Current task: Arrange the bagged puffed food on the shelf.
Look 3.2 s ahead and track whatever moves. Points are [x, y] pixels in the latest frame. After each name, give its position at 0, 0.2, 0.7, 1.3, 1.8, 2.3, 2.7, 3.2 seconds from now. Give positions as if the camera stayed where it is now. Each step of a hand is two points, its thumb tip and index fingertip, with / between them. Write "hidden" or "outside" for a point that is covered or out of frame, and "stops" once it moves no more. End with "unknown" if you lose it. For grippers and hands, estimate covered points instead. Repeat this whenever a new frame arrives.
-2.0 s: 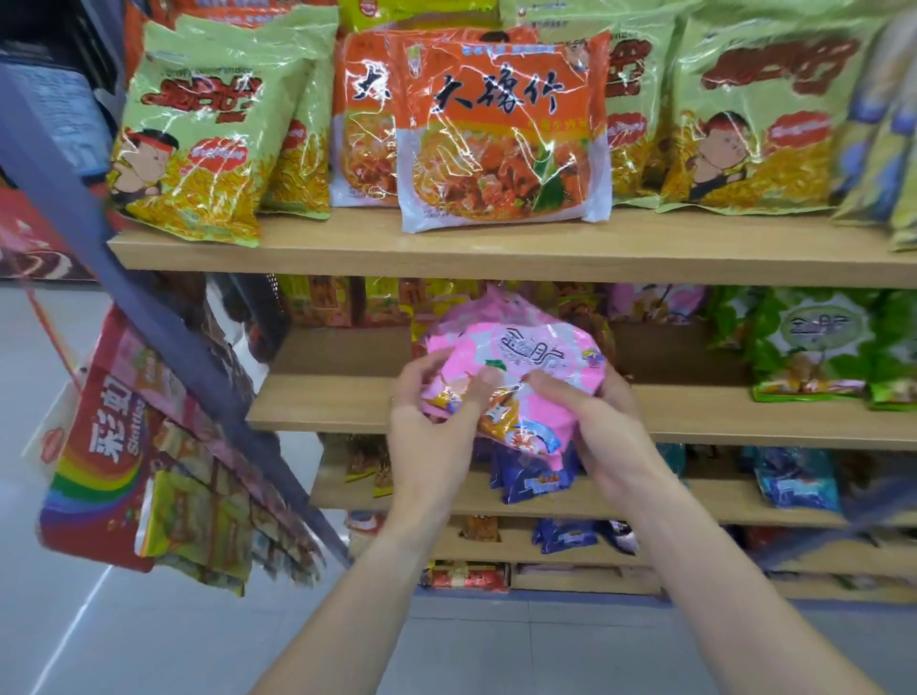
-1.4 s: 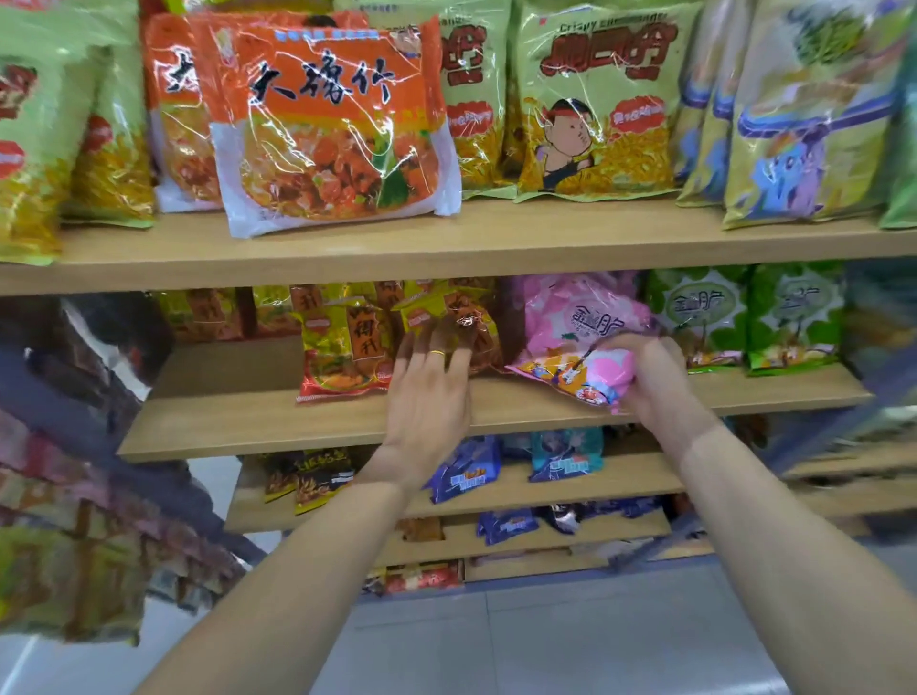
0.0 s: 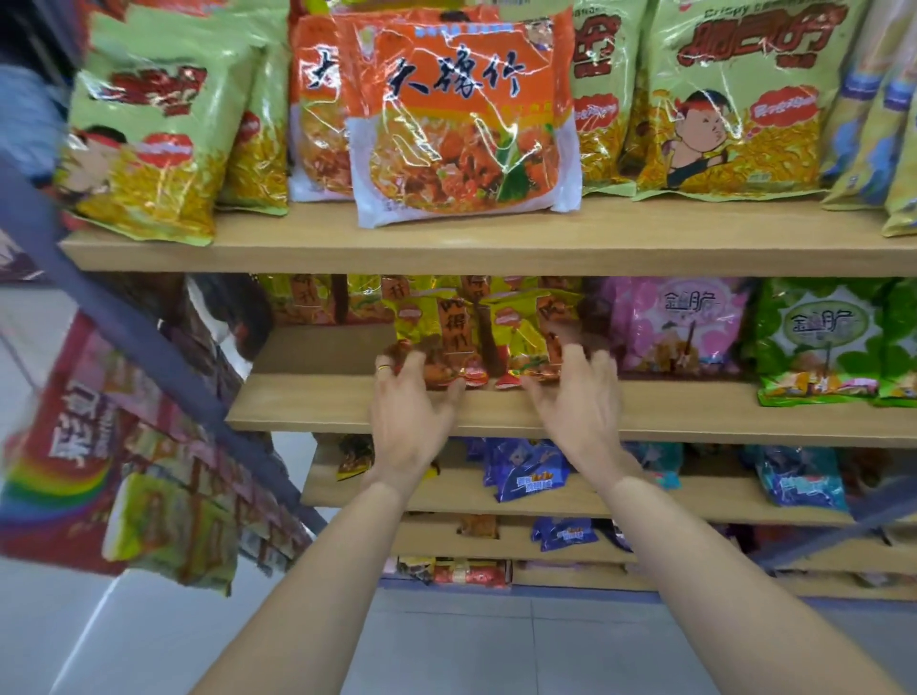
yellow and orange snack bag: [437, 340] [384, 331] [356, 315] stops
yellow and orange snack bag: [533, 337] [487, 343] [438, 317] [440, 316] [439, 316] [410, 313] stops
orange noodle bag: [463, 118] [463, 118] [463, 118] [463, 118] [463, 118] [463, 118] [460, 115] [370, 106]
light green Crispy Commander bags: [165, 126] [165, 126] [165, 126] [165, 126] [165, 126] [165, 126] [165, 126] [184, 110]
left hand: [460, 377]/[426, 359] [383, 374]/[371, 355] [354, 368]/[345, 349] [370, 369]/[363, 328] [380, 371]/[369, 340] [379, 337]/[377, 336] [370, 172]/[343, 110] [124, 119]/[68, 65]
right hand: [530, 373]/[561, 358] [506, 377]/[521, 354] [449, 346]/[468, 314] [435, 366]/[447, 348] [436, 389]/[448, 354] [439, 354]/[452, 329] [468, 157]/[527, 58] [368, 154]/[416, 69]

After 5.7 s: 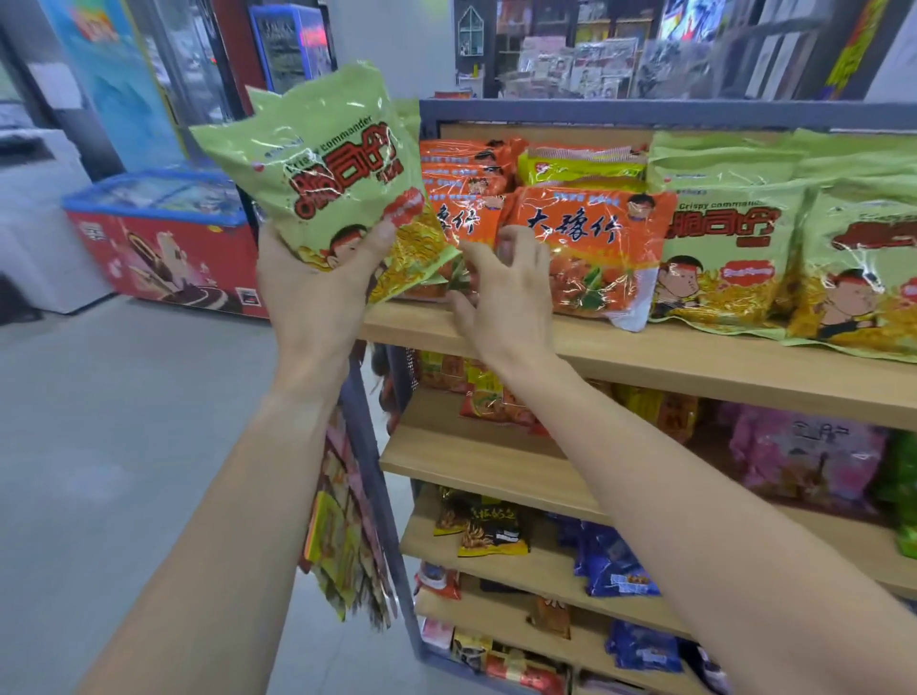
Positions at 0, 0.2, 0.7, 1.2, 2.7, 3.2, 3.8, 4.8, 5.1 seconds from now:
light green Crispy Commander bags: [332, 183] [426, 195] [736, 248] [852, 257] hidden hidden hidden hidden hidden
black and yellow squid snack bags: [489, 526] [489, 526] [489, 526] [489, 526] [489, 526] [489, 526] [483, 521] outside [877, 660]
left hand: [391, 227]/[352, 229] [475, 232]/[419, 209] [726, 282]/[678, 250] [717, 311]/[687, 254] [568, 625]/[560, 571] [526, 586]/[504, 543] [494, 546]/[450, 503] outside/[810, 650] [878, 669]/[830, 610]
right hand: [458, 290]/[470, 255] [559, 243]/[564, 220] [782, 305]/[832, 287] outside [662, 649]/[680, 616] [555, 607]/[559, 570] [497, 535]/[511, 517] outside/[861, 688] [880, 667]/[900, 646]

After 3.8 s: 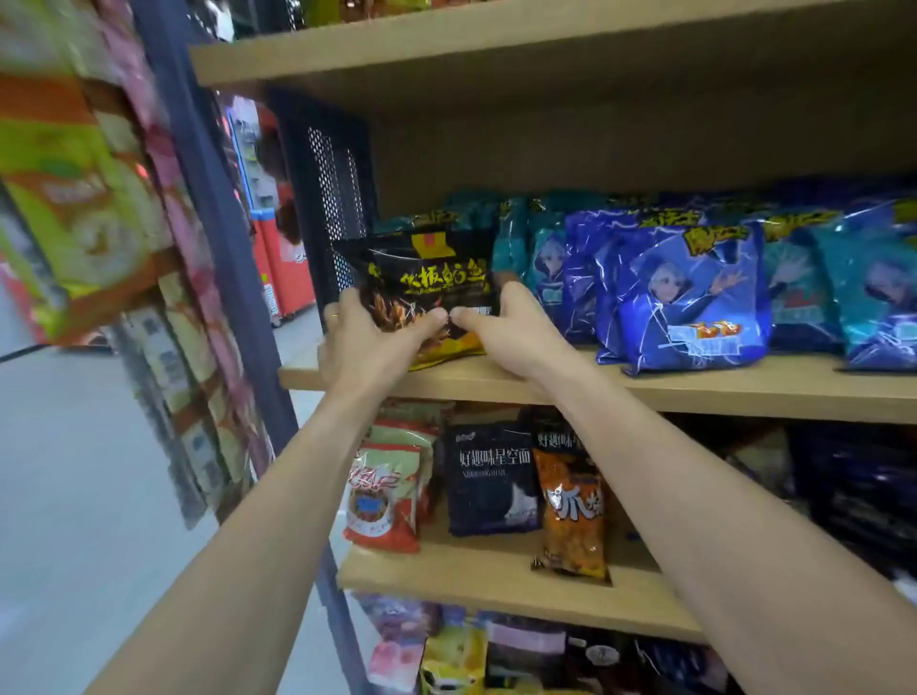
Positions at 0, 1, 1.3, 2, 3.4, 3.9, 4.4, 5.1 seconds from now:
black and yellow squid snack bags: [426, 294] outside outside outside outside outside outside outside
left hand: [446, 308]/[372, 290] outside outside outside outside outside outside outside
right hand: [451, 306]/[477, 297] outside outside outside outside outside outside outside

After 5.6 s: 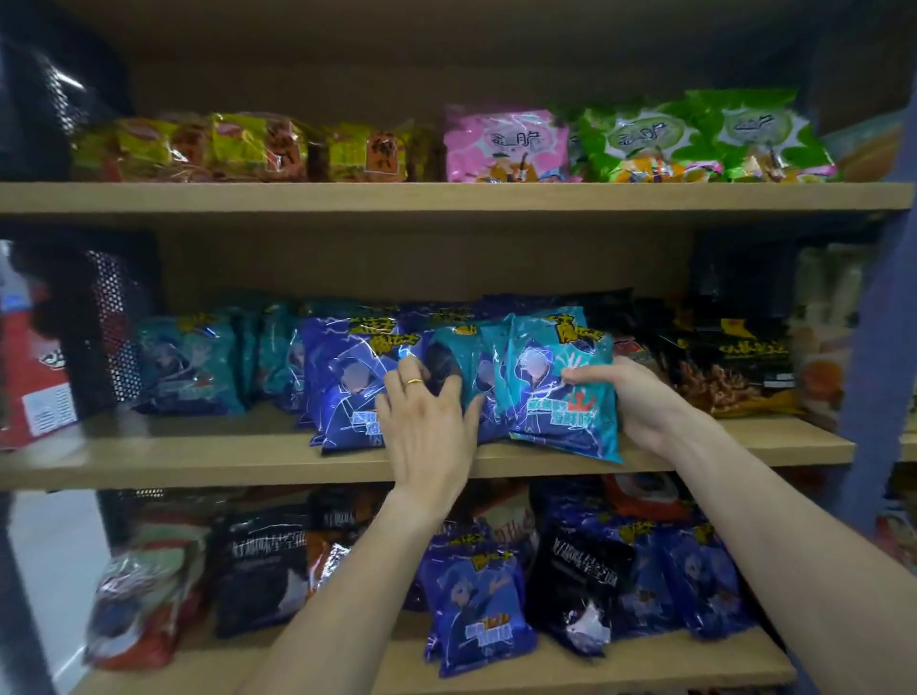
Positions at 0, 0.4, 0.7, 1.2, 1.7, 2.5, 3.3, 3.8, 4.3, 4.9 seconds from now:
teal wizard snack bags: [560, 387] [504, 374] [460, 383] [463, 394] [466, 394] [483, 394] [305, 382] [296, 389] [326, 424] [280, 373]
blue wizard snack bags: [365, 384] [369, 381] [358, 381] [288, 360] [276, 380] [287, 382] [94, 379] [171, 344] [287, 336] [398, 370]
left hand: [475, 392]/[449, 384] [384, 391]/[315, 371] [374, 403]/[321, 377] [308, 380]/[239, 347] [278, 395]/[268, 378] [293, 393]/[273, 363] [88, 391]/[82, 358] [158, 363]/[157, 333] [272, 350]/[280, 328] [409, 380]/[373, 342]
right hand: [557, 380]/[555, 367] [504, 371]/[519, 359] [460, 388]/[478, 378] [479, 399]/[486, 371] [487, 395]/[484, 368] [509, 401]/[498, 371] [309, 393]/[335, 379] [301, 383]/[354, 372] [353, 383]/[392, 382] [406, 398]/[464, 322]

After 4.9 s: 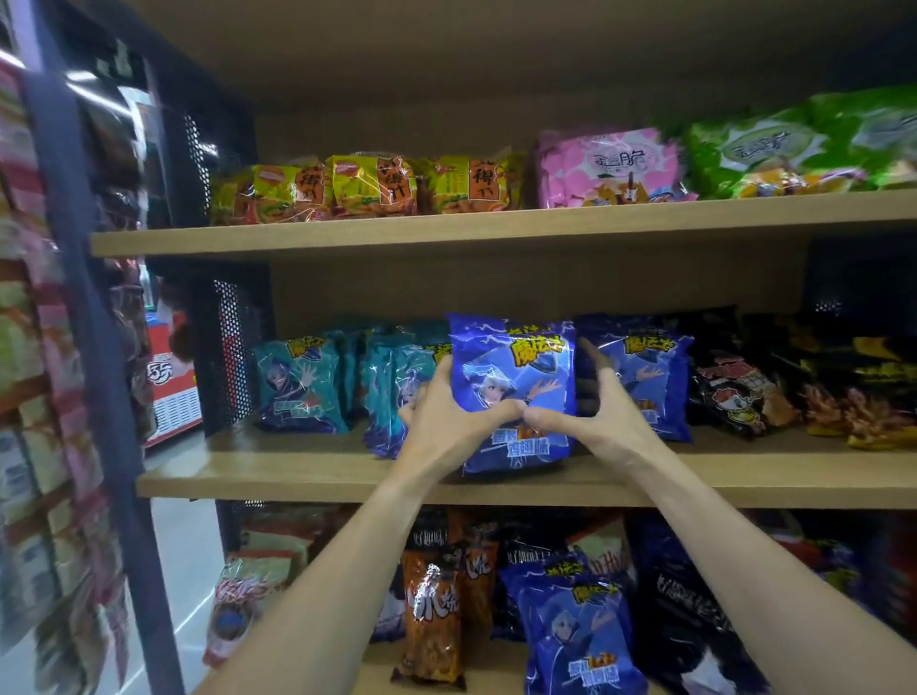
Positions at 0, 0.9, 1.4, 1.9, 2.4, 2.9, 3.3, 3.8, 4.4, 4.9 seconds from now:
teal wizard snack bags: [401, 394] [348, 398] [290, 394] stops
blue wizard snack bags: [513, 393] [562, 396] [541, 393] [539, 394] [531, 393] [531, 386] stops
teal wizard snack bag: [522, 392] [522, 392] [522, 392] [379, 395] [391, 397] [414, 397] stops
black and red spicy noodle bag: [742, 391] [742, 391] [742, 391] [742, 391] [742, 391] [742, 391] [742, 391] [742, 391] [742, 391] [756, 377]
left hand: [528, 403]/[484, 364] [392, 447]/[363, 387] [322, 433]/[310, 411] [407, 443]/[389, 397] [428, 448]/[407, 401] [438, 446]/[427, 395] [548, 427]/[569, 388] [468, 426]/[462, 382] [490, 446]/[488, 402] [666, 454]/[663, 422]
right hand: [525, 421]/[571, 343] [568, 414]/[624, 365] [548, 410]/[599, 379] [543, 412]/[592, 379] [538, 422]/[582, 381] [657, 406]/[690, 364] [664, 412]/[678, 416] [666, 410]/[705, 374] [734, 437]/[747, 398] [757, 417]/[772, 404]

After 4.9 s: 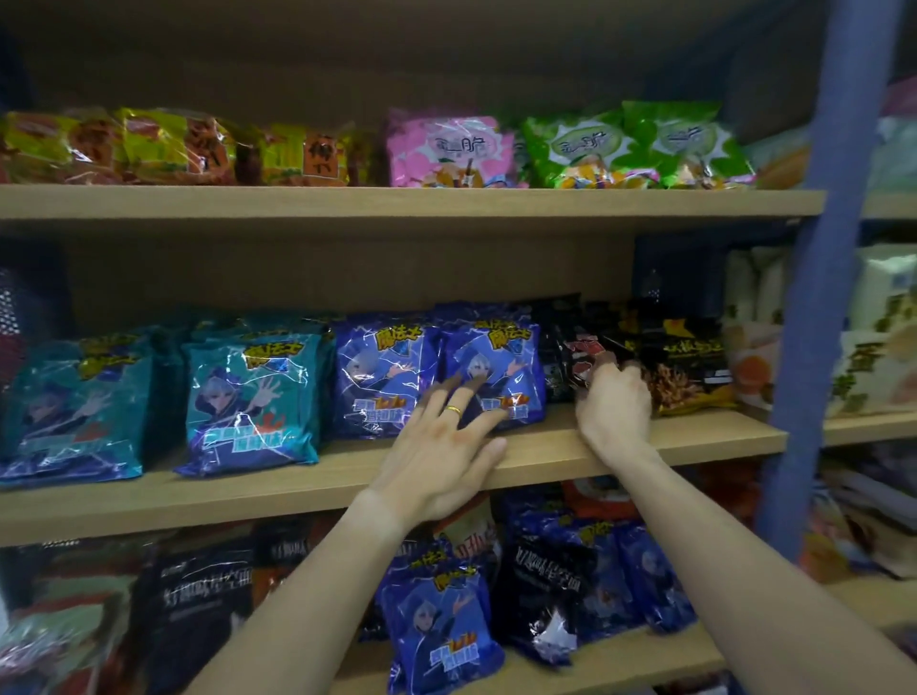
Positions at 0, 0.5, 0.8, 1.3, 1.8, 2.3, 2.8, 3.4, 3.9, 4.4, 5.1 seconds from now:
small blue wizard snack bags: [437, 620] [437, 620] [437, 620] [437, 620] [437, 620] [434, 623] [414, 643] [560, 613] [603, 581] [570, 574] [571, 577]
black starry noodle bag: [545, 598] [545, 598] [545, 598] [545, 598] [550, 593] [541, 650] [500, 687] [638, 688] [700, 625] [658, 678] outside
left hand: [502, 437]/[504, 406] [504, 436]/[505, 412] [501, 462]/[495, 419] [496, 688]/[500, 633] [488, 693]/[479, 646] [457, 669]/[382, 635] outside/[416, 656] [586, 678]/[544, 626] [621, 610]/[593, 610] [583, 613]/[564, 611] [579, 556]/[552, 522]
right hand: [589, 394]/[600, 382] [579, 412]/[568, 397] [550, 428]/[556, 408] [569, 643]/[594, 609] [558, 615]/[580, 593] [566, 663]/[573, 627] [517, 693]/[523, 658] [640, 683]/[643, 645] [699, 621]/[735, 611] [650, 661]/[659, 622] [647, 692]/[657, 622]

